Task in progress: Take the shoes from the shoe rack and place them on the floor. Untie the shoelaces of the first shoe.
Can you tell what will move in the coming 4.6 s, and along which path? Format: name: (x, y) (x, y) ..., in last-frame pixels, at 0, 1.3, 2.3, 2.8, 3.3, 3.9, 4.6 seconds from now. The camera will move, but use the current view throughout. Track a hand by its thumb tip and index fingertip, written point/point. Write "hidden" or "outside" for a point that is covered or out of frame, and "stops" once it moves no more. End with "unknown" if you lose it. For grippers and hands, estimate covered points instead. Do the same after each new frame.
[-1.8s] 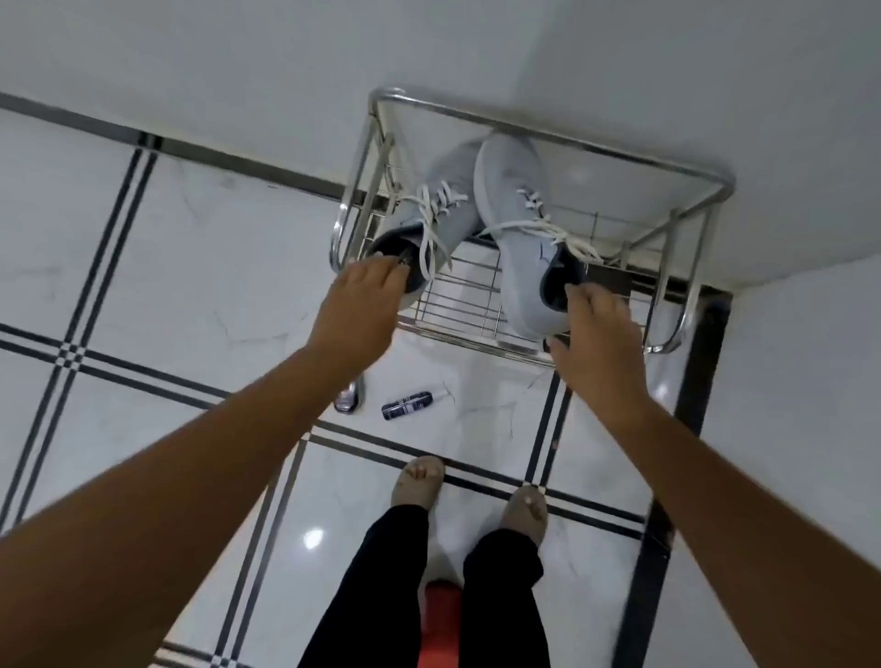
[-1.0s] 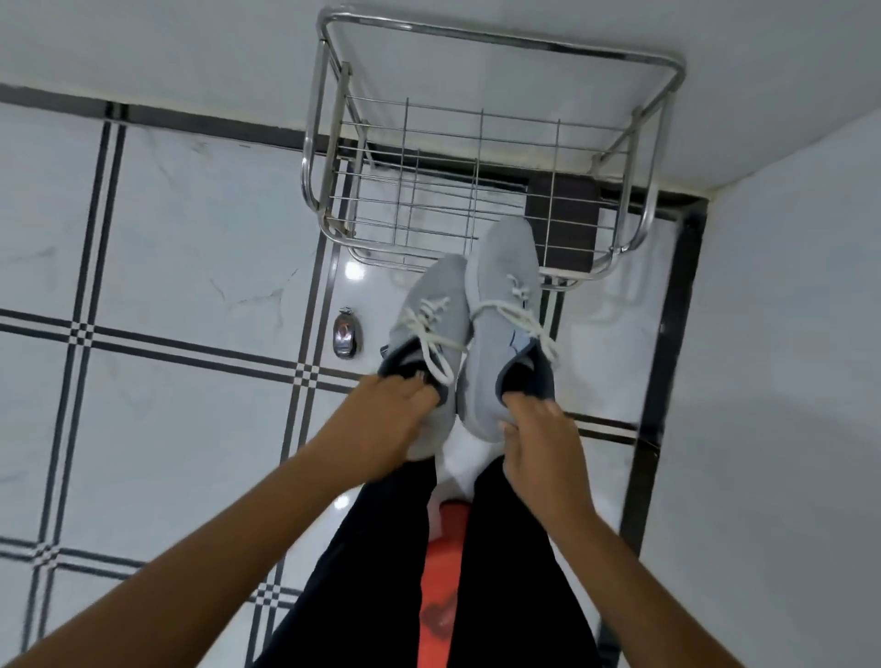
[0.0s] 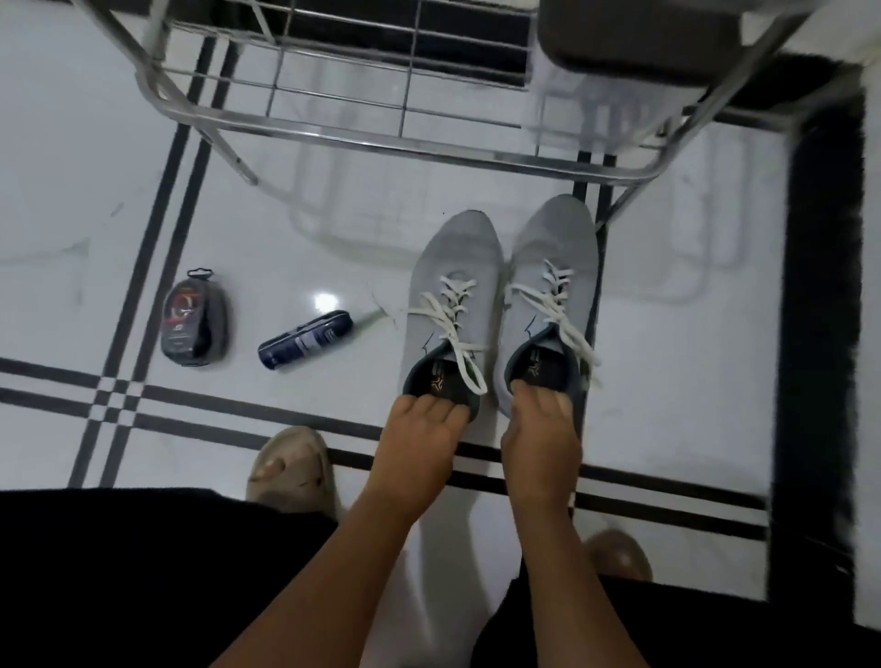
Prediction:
grey sneaker: (452, 314) (402, 511) (415, 503) (410, 511) (412, 501) (405, 502) (408, 496)
grey sneaker: (548, 303) (511, 549) stops
white shoelace: (452, 320) (409, 488) (427, 479) (416, 478) (413, 469) (408, 463) (402, 473)
left hand: (430, 450)/(455, 429) (382, 520)/(384, 516) (422, 523)/(409, 518) (402, 509)/(393, 526) (349, 504)/(317, 500) (401, 525)/(413, 497) (331, 473)/(343, 485)
right hand: (522, 428)/(516, 393) (411, 511)/(408, 536) (438, 520)/(434, 516) (428, 525)/(429, 535) (482, 487)/(497, 483) (438, 521)/(434, 540) (449, 514)/(443, 528)

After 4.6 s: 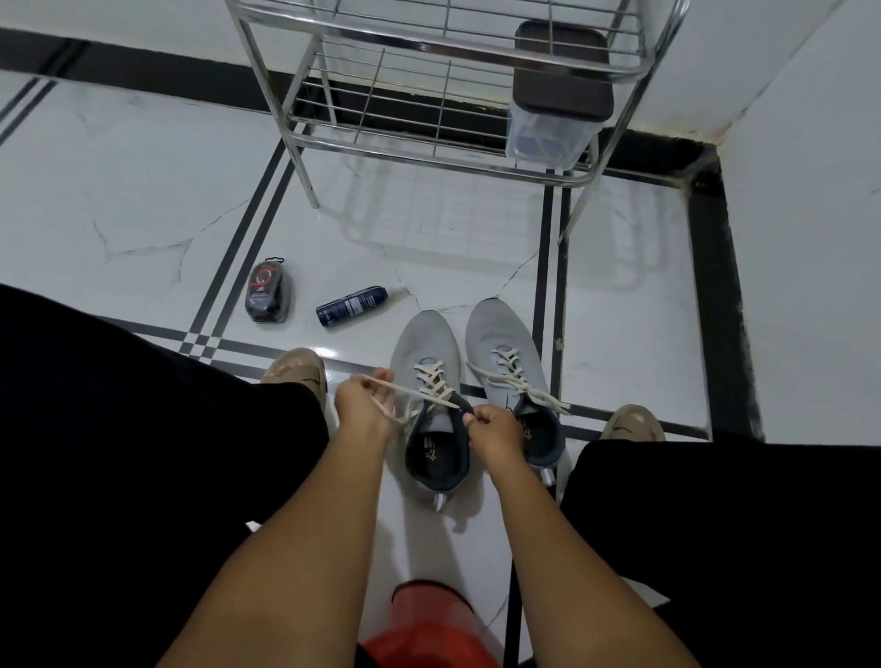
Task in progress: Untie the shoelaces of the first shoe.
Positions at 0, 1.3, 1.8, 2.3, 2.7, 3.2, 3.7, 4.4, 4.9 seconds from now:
left hand: (377, 375)/(388, 375) (403, 408)/(402, 410) (410, 409)/(406, 412) (405, 409)/(405, 412) (412, 407)/(406, 408) (423, 400)/(423, 408) (373, 387)/(388, 386) (414, 385)/(406, 394) (369, 373)/(330, 386)
right hand: (463, 417)/(458, 426) (475, 384)/(474, 398) (485, 384)/(476, 380) (474, 375)/(470, 388) (457, 403)/(480, 401) (455, 422)/(452, 436) (455, 423)/(454, 439) (453, 424)/(459, 444) (459, 428)/(471, 446)

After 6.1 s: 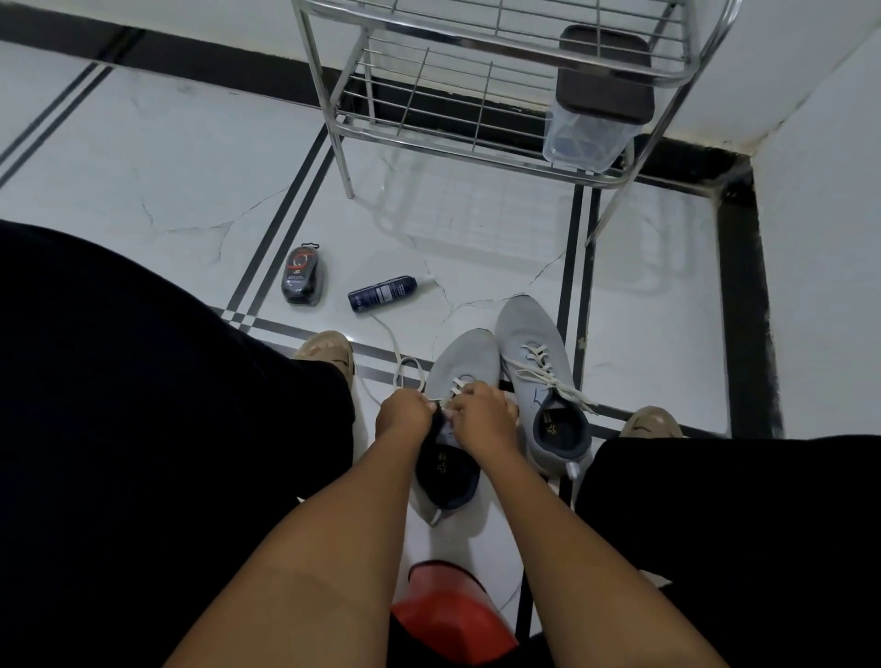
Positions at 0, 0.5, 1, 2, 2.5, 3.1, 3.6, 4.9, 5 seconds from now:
left hand: (428, 404)/(428, 411) (431, 404)/(431, 413) (434, 405)/(432, 414) (453, 384)/(445, 398) (407, 378)/(419, 384) (409, 384)/(418, 383) (429, 386)/(437, 392) (449, 408)/(438, 405) (429, 407)/(425, 410)
right hand: (454, 407)/(448, 408) (454, 411)/(458, 413) (458, 418)/(455, 410) (477, 426)/(472, 440) (474, 420)/(472, 435) (472, 421)/(470, 436) (473, 422)/(471, 435) (488, 430)/(480, 430) (491, 432)/(485, 425)

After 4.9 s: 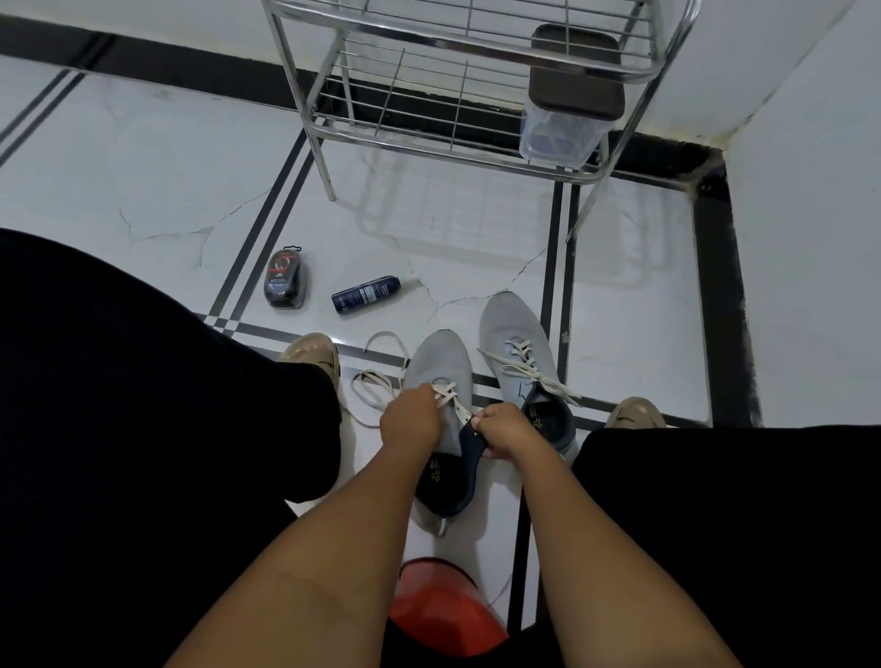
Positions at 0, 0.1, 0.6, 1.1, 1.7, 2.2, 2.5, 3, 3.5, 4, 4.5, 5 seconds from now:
grey sneaker: (443, 426) (442, 425) (439, 430) (444, 434) (449, 437) (446, 441) (445, 443) (432, 447) (437, 444) stops
white shoelace: (440, 397) (437, 397) (428, 404) (449, 406) (460, 401) (459, 406) (445, 410) (437, 408) (433, 407) (421, 403) (438, 406) (450, 411)
left hand: (435, 405)/(424, 403) (415, 404)/(411, 408) (421, 410)/(418, 416) (418, 405)/(419, 409) (425, 412)/(422, 415) (423, 416)/(420, 420) (422, 419)/(419, 422) (423, 415)/(420, 407) (435, 386)/(428, 406) (355, 389)/(373, 381) (418, 389)/(415, 392) (440, 407)/(442, 413)
right hand: (474, 425)/(466, 426) (477, 428)/(472, 420) (445, 417)/(435, 401) (477, 401)/(468, 403) (523, 359)/(513, 358) (495, 372)/(485, 370) (456, 412)/(456, 415) (440, 410)/(466, 412) (469, 429)/(471, 440) (474, 427)/(476, 436) stops

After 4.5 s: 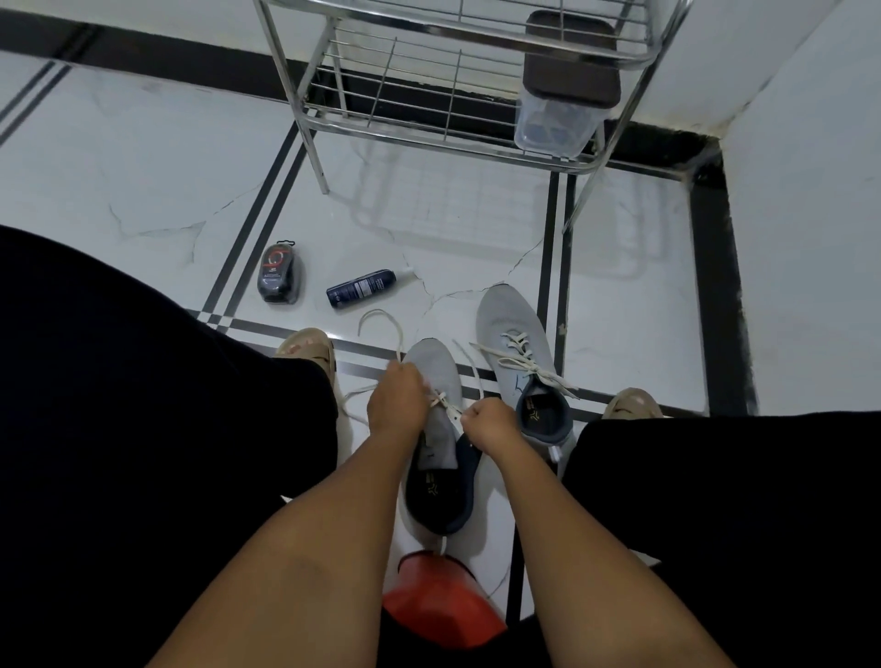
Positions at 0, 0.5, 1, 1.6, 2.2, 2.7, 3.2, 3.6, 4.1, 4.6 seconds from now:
white shoelace: (435, 399) (447, 405) (405, 383) (407, 396) (416, 386) (438, 401) (433, 406) (435, 407) (442, 413) (449, 397)
left hand: (415, 383)/(412, 386) (437, 401)/(439, 407) (436, 405)/(416, 389) (417, 417)/(404, 423) (425, 417)/(411, 419) (417, 415)/(407, 418) (422, 414)/(411, 418) (425, 415)/(413, 422) (424, 410)/(418, 415) (426, 418)/(422, 419)
right hand: (472, 420)/(475, 429) (471, 421)/(475, 429) (472, 426)/(476, 431) (443, 426)/(436, 407) (443, 409)/(441, 406) (476, 379)/(463, 378) (454, 412)/(456, 428) (445, 409)/(449, 414) (450, 414)/(442, 420) (473, 392)/(466, 395)

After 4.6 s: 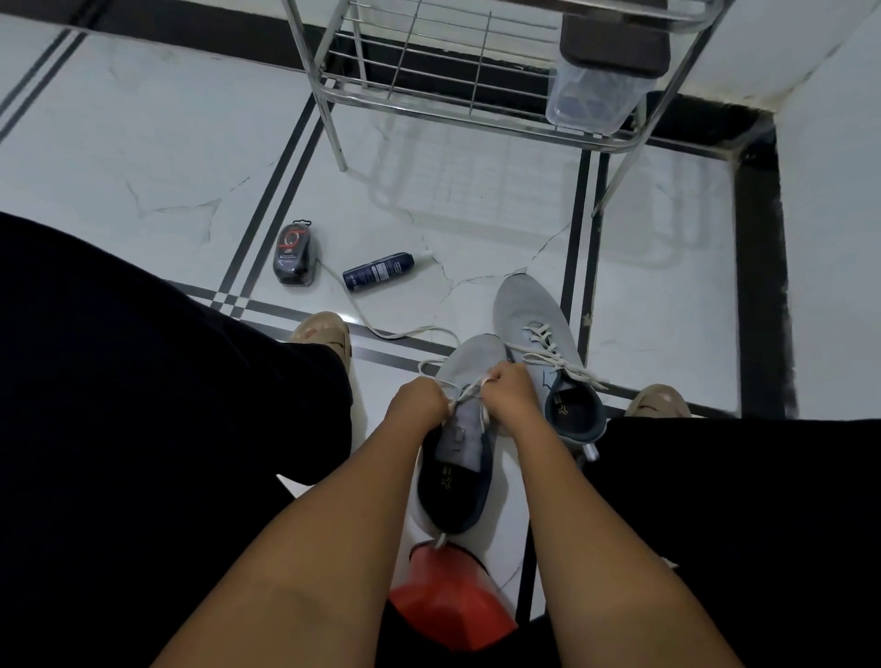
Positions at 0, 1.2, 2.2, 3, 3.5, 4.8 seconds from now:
left hand: (442, 409)/(438, 410) (427, 401)/(412, 403) (452, 376)/(449, 385) (454, 369)/(437, 361) (436, 376)/(436, 374) (434, 363)/(442, 372)
right hand: (491, 385)/(484, 387) (509, 333)/(506, 333) (483, 407)/(487, 412) (478, 402)/(483, 411) (470, 399)/(471, 404) (488, 401)/(482, 414)

